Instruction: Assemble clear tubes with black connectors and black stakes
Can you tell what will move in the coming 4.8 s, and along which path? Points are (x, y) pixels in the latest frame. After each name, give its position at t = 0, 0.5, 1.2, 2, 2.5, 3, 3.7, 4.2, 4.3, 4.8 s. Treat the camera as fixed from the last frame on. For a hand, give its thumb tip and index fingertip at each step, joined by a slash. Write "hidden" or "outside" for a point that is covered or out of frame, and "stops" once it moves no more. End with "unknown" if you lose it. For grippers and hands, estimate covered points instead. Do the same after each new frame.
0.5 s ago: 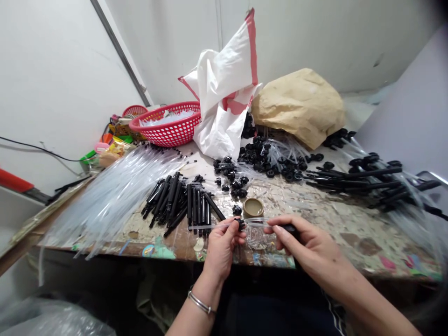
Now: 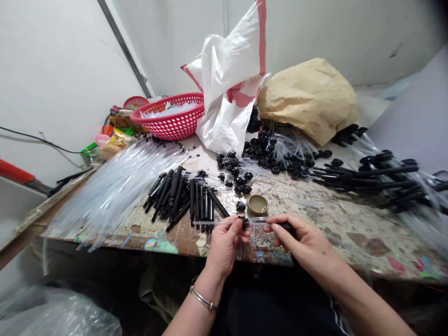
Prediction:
black connector with clear tubes: (244, 223) (243, 226) (243, 225) (245, 230) (326, 188) (401, 149) hidden hidden hidden hidden
black plastic stake: (288, 231) (281, 230) (275, 228) (280, 255) (334, 205) (379, 165) hidden hidden hidden hidden
black plastic stake: (218, 203) (218, 203) (218, 203) (218, 203) (218, 203) (218, 203) (206, 191) (301, 186) (311, 204) (310, 205)
left hand: (242, 219)/(244, 218) (243, 224)/(246, 219) (242, 224)/(244, 219) (239, 225)/(240, 219) (242, 225)/(242, 215) (243, 225)/(246, 219) (245, 234)/(250, 232) (242, 229)/(247, 226) (242, 229)/(247, 226) (244, 226)/(246, 223)
right hand: (271, 225)/(266, 223) (259, 228)/(258, 228) (251, 226)/(255, 228) (269, 255)/(265, 250) unknown

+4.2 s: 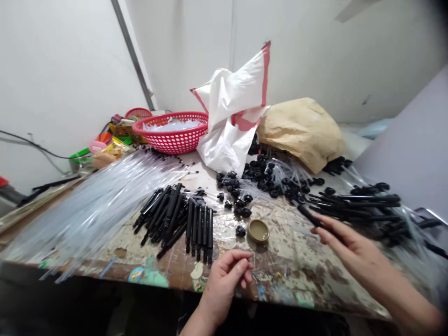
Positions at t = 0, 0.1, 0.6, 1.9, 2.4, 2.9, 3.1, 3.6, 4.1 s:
black plastic stake: (310, 217) (319, 237) (319, 238) (319, 238) (319, 238) (319, 238) (319, 238) (319, 238) hidden
black connector with short clear tube: hidden hidden hidden hidden (259, 281) (240, 257) (236, 257) (246, 260) (252, 272)
left hand: (247, 261)/(251, 257) (247, 260)/(251, 255) (249, 257)/(249, 252) (245, 256)/(247, 252) (255, 279)/(260, 257) (238, 256)/(241, 249) (232, 256)/(236, 247) (244, 265)/(242, 245) (257, 284)/(254, 258)
right hand: (316, 231)/(309, 217) (319, 241)/(309, 229) (296, 197)/(293, 190) (258, 179)/(254, 182) (274, 271)/(267, 276) (317, 233)/(304, 223) (294, 247)/(284, 245) (296, 235)/(288, 237) (276, 236)/(270, 233)

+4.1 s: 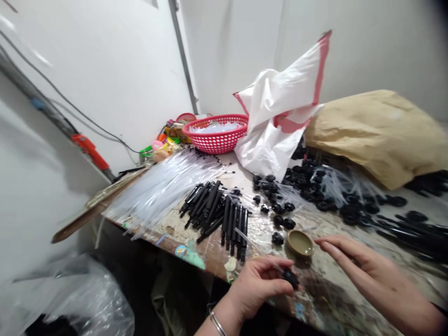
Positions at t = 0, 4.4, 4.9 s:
black connector with short clear tube: (290, 278) hidden (277, 271)
long clear tube: hidden (157, 167) outside
right hand: (324, 249)/(315, 244) (164, 171)/(167, 170) outside/(204, 1)

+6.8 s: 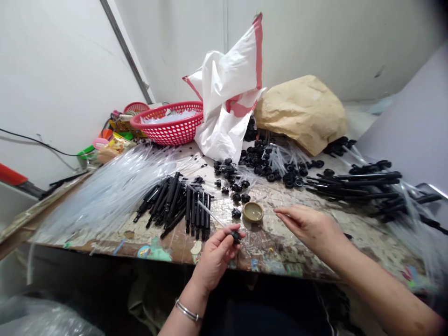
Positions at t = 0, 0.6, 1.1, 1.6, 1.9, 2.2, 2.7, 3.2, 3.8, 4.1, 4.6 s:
black connector with short clear tube: (235, 236) (230, 233) (230, 235) (234, 237) (234, 239) (236, 240) (233, 239) (226, 234) stops
long clear tube: (301, 219) (287, 241) (285, 242) (286, 251) (286, 253) (286, 255) (294, 266) (339, 251) (294, 282) (297, 276) (294, 276)
left hand: (234, 237)/(238, 226) (228, 235)/(230, 223) (227, 238)/(230, 225) (233, 241)/(236, 228) (233, 241)/(237, 229) (236, 244)/(239, 230) (231, 239)/(235, 229) (224, 230)/(226, 226) (224, 229)/(226, 225) (225, 230)/(226, 224) (229, 229)/(226, 223)
right hand: (281, 215)/(275, 214) (270, 240)/(261, 238) (269, 241)/(260, 239) (257, 245)/(247, 243) (252, 243)/(245, 247) (252, 242)/(245, 246) (247, 242)/(240, 247) (356, 262)/(343, 260) (323, 267)/(310, 263) (303, 216)/(298, 206) (418, 250)/(412, 251)

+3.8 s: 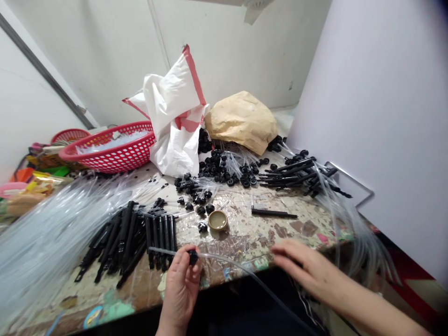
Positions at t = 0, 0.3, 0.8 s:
right hand: (276, 257)/(270, 256) (260, 213)/(255, 205) (335, 215)/(333, 217)

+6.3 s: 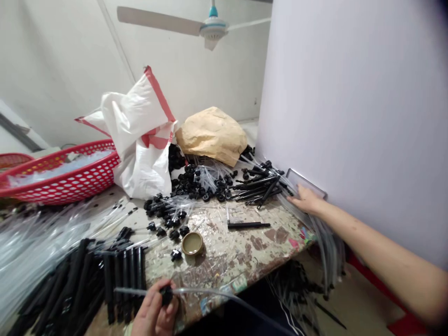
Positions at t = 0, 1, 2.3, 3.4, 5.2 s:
black plastic stake: (249, 225) (246, 198) (230, 273) (214, 268) (265, 181)
black connector with short clear tube: hidden (184, 288) (189, 274) (193, 277) (270, 167)
long clear tube: hidden (247, 291) (251, 290) (252, 284) (294, 210)
right hand: (288, 196)/(294, 188) (235, 207)/(236, 201) (198, 257)/(202, 256) (184, 284)/(191, 280) (271, 167)/(281, 171)

